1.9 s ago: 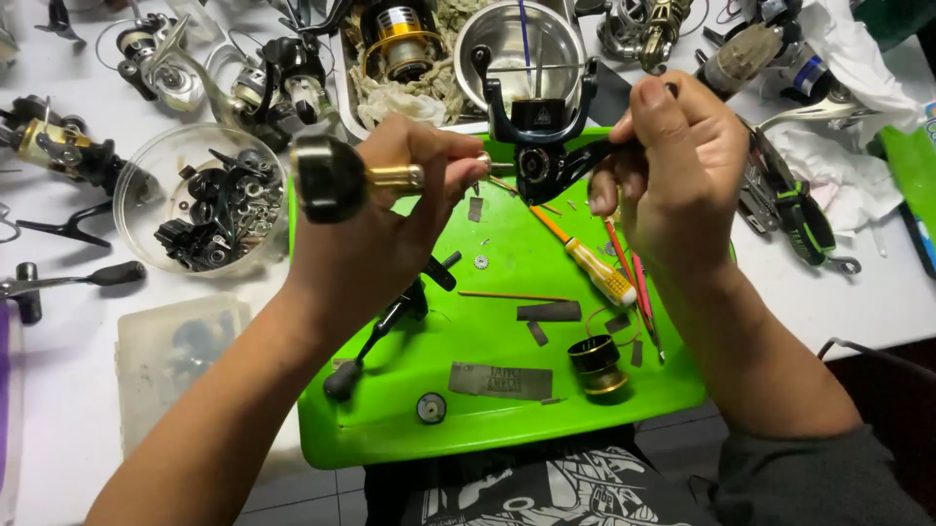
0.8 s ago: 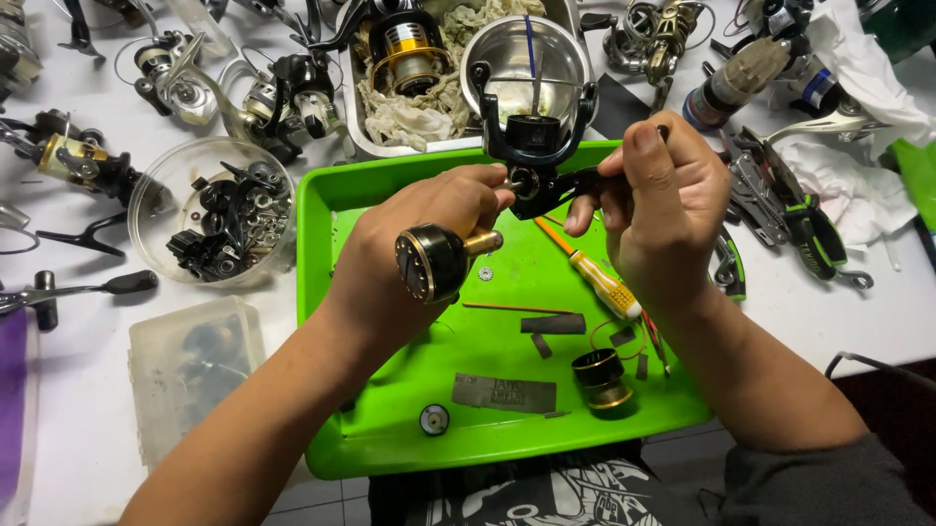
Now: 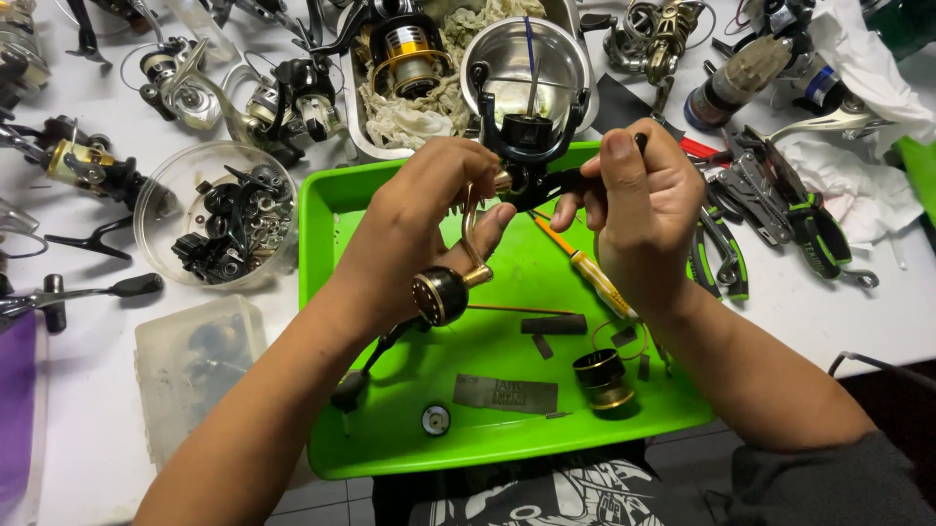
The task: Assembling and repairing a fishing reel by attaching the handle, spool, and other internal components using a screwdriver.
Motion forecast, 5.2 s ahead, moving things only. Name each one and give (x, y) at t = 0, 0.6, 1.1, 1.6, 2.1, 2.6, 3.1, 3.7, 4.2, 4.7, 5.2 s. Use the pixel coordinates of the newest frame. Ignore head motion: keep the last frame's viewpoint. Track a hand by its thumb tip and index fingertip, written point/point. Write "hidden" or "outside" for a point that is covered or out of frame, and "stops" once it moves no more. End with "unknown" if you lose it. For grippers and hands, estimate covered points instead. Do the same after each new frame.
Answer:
black spinning reel body: (529, 149) (530, 142) (530, 142) (527, 142) (531, 142) (545, 123) (532, 137) (523, 144) (537, 140) (613, 51) (583, 55)
gold crank handle with black knob: (471, 263) (395, 190) (380, 45) (370, 46) (423, 124) (391, 91) (448, 145) (453, 151) (457, 124) (498, 129) (449, 112)
left hand: (506, 205)/(488, 195) (453, 173)/(435, 191) (452, 73)/(425, 37) (427, 47)/(393, 59) (470, 151)/(393, 108) (425, 98)/(433, 77) (446, 151)/(467, 143) (468, 163)/(480, 148) (493, 122)/(469, 98) (490, 168)/(447, 119) (434, 129)/(406, 116)
right hand: (615, 137)/(594, 182) (609, 131)/(594, 176) (599, 128)/(587, 172) (597, 128)/(586, 169) (595, 128)/(593, 173) (617, 110)/(601, 152) (618, 117)/(598, 157) (610, 127)/(596, 169) (619, 124)/(604, 168) (744, 7)/(704, 56) outside/(679, 63)

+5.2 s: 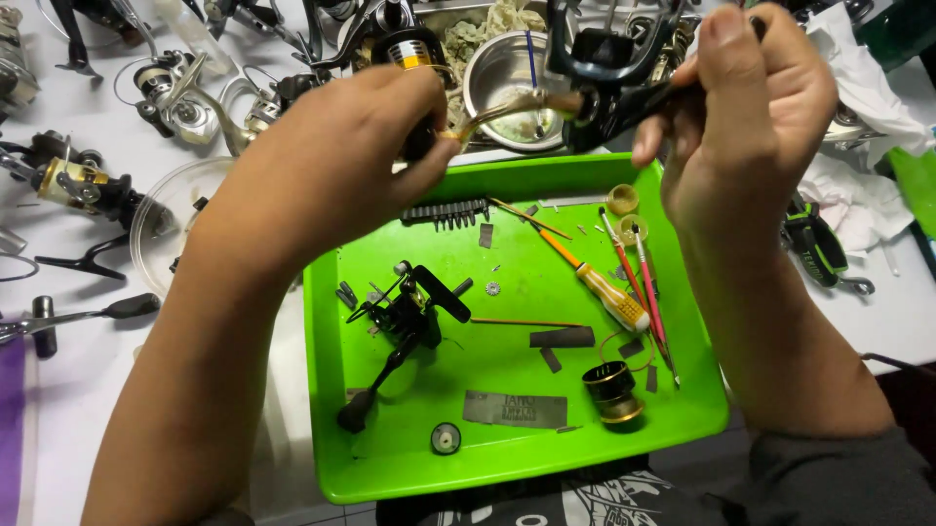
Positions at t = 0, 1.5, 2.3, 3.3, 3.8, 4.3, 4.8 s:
black spinning reel body: (604, 73) (541, 117) (538, 113) (539, 113) (527, 113) (528, 146) (553, 119)
gold crank handle with black knob: (465, 129) (473, 170) (461, 147) (474, 139) (476, 126) (473, 146) (482, 124)
left hand: (450, 145)/(421, 132) (507, 227)/(485, 189) (451, 170)/(439, 167) (470, 157)/(456, 138) (490, 119)/(450, 107) (477, 97)/(446, 90) (484, 82)/(443, 93)
right hand: (719, 21)/(701, 82) (608, 72)/(600, 121) (613, 83)/(602, 119) (598, 87)/(591, 128) (562, 96)/(571, 140) (620, 53)/(601, 128) (661, 60)/(632, 134)

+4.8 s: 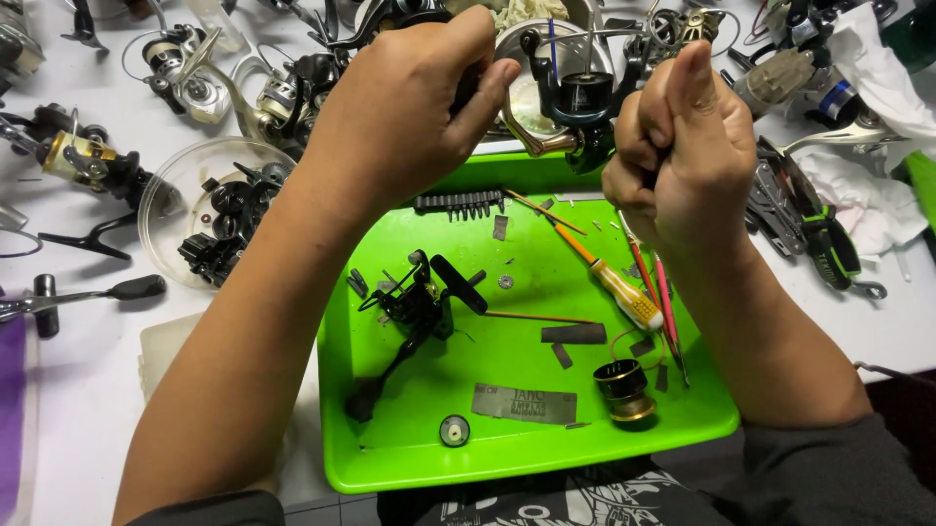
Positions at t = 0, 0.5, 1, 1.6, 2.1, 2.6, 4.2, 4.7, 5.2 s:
black spinning reel body: (585, 111) (582, 129) (610, 76) (650, 66) (631, 86) (637, 84) (785, 101) (668, 112) (759, 76)
gold crank handle with black knob: (507, 114) (525, 106) (541, 134) (578, 118) (541, 120) (507, 101) (577, 124) (554, 166) (588, 150)
left hand: (512, 71)/(469, 81) (533, 112)/(514, 110) (572, 142)/(487, 213) (562, 210)/(550, 178) (549, 73)/(514, 81) (489, 22)/(468, 11) (520, 91)/(538, 58) (543, 167)/(498, 205) (588, 214)/(570, 212)
right hand: (706, 53)/(665, 129) (725, 38)/(684, 126) (798, 26)/(718, 116) (829, 24)/(748, 102) (725, 96)/(662, 175) (816, 113)/(728, 189) (802, 217)/(804, 200) (824, 215)/(744, 288) (810, 194)/(831, 191)

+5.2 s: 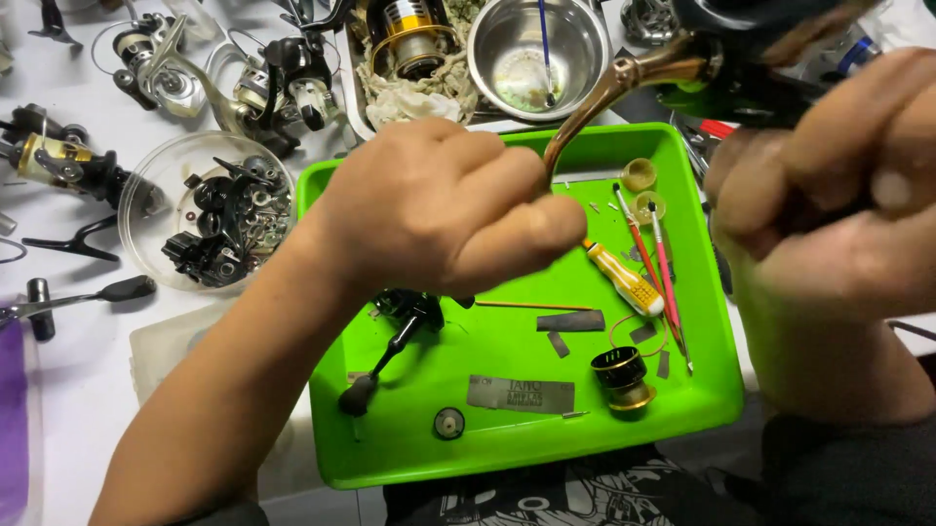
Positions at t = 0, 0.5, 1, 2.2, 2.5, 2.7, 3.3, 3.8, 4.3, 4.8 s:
black spinning reel body: (760, 44) (698, 92) (658, 101) (652, 125) (590, 135) (535, 145) (419, 110) (427, 125) (434, 129) (441, 133)
gold crank handle with black knob: (563, 139) (505, 115) (581, 160) (510, 146) (451, 237) (430, 268) (442, 225) (453, 229) (467, 236) (480, 236)
silver wrench: hidden hidden hidden hidden hidden hidden (718, 173) (718, 173) (749, 151) (542, 135)
left hand: (565, 209)/(546, 207) (458, 81)/(463, 59) (571, 209)/(564, 202) (471, 107)/(485, 33) (447, 53)/(512, 23) (417, 115)/(600, 56) (480, 139)/(431, 63) (478, 148)/(438, 78) (485, 153)/(446, 86) (487, 155)/(443, 83)
right hand: (818, 176)/(841, 173) (917, 190)/(819, 272) (845, 174)/(745, 237) (824, 201)/(745, 272) (902, 137)/(782, 207) (832, 58)/(736, 155) (800, 111)/(799, 102) (708, 203)/(726, 181) (769, 176)/(755, 164) (607, 200)/(583, 131)

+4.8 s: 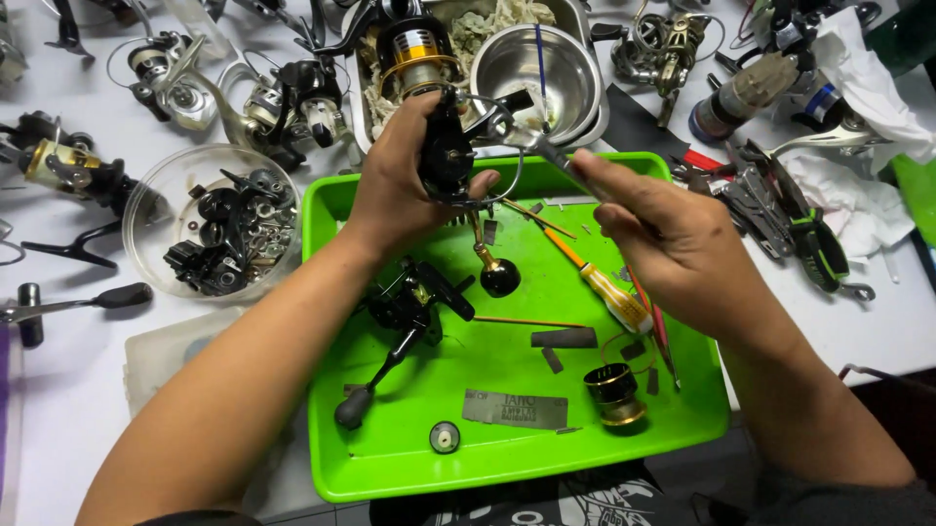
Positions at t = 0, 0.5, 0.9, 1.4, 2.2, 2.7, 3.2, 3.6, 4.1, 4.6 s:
black spinning reel body: (450, 153) (458, 161) (457, 162) (431, 136) (463, 191) (439, 141) (427, 128) (436, 134) (468, 132) (624, 87)
gold crank handle with black knob: (484, 251) (486, 256) (481, 262) (478, 233) (458, 283) (481, 238) (455, 240) (437, 245) (382, 207) (515, 100)
silver wrench: (556, 156) (513, 190) (508, 187) (477, 177) (525, 203) (496, 187) (713, 159) (684, 192) hidden hidden
left hand: (493, 175)/(454, 108) (493, 181)/(458, 109) (499, 190)/(460, 109) (472, 148)/(416, 83) (494, 208)/(487, 132) (486, 153)/(432, 86) (486, 147)/(428, 87) (497, 166)/(445, 91) (510, 164)/(518, 95) (435, 75)/(448, 49)
right hand: (606, 220)/(585, 156) (576, 235)/(533, 184) (575, 235)/(532, 182) (538, 255)/(509, 180) (607, 201)/(560, 181) (551, 219)/(536, 232) (744, 185)/(738, 175) (696, 194)/(698, 184) (603, 154)/(587, 171) (791, 88)/(733, 174)

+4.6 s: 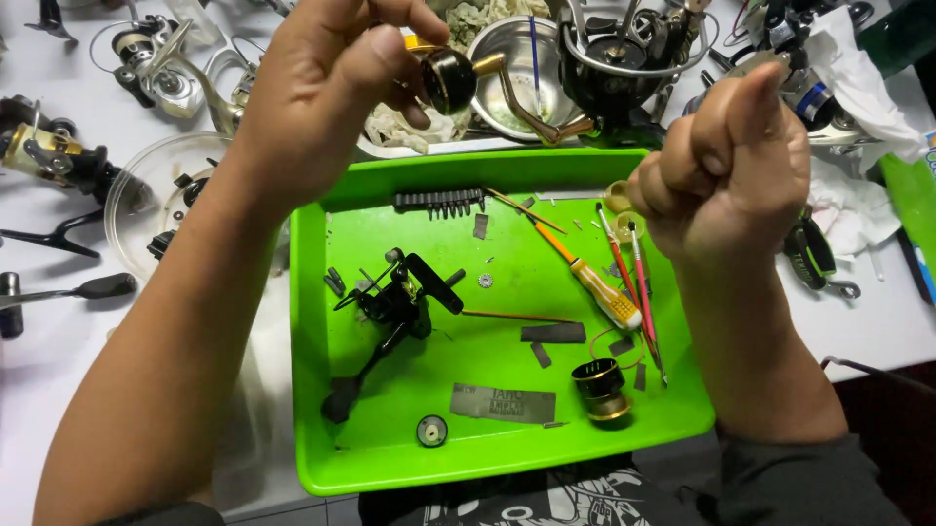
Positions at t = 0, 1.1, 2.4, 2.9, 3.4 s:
black spinning reel body: (614, 76) (612, 99) (613, 95) (609, 103) (607, 114)
gold crank handle with black knob: (505, 88) (548, 195) (519, 206) (521, 131) (521, 126)
left hand: (423, 61)/(437, 35) (529, 240)/(536, 212) (518, 193)/(501, 97) (495, 170)/(497, 122) (497, 178)/(481, 140)
right hand: (780, 77)/(722, 166) (759, 85)/(711, 169) (764, 73)/(705, 159) (710, 78)/(680, 156) (745, 84)/(712, 155)

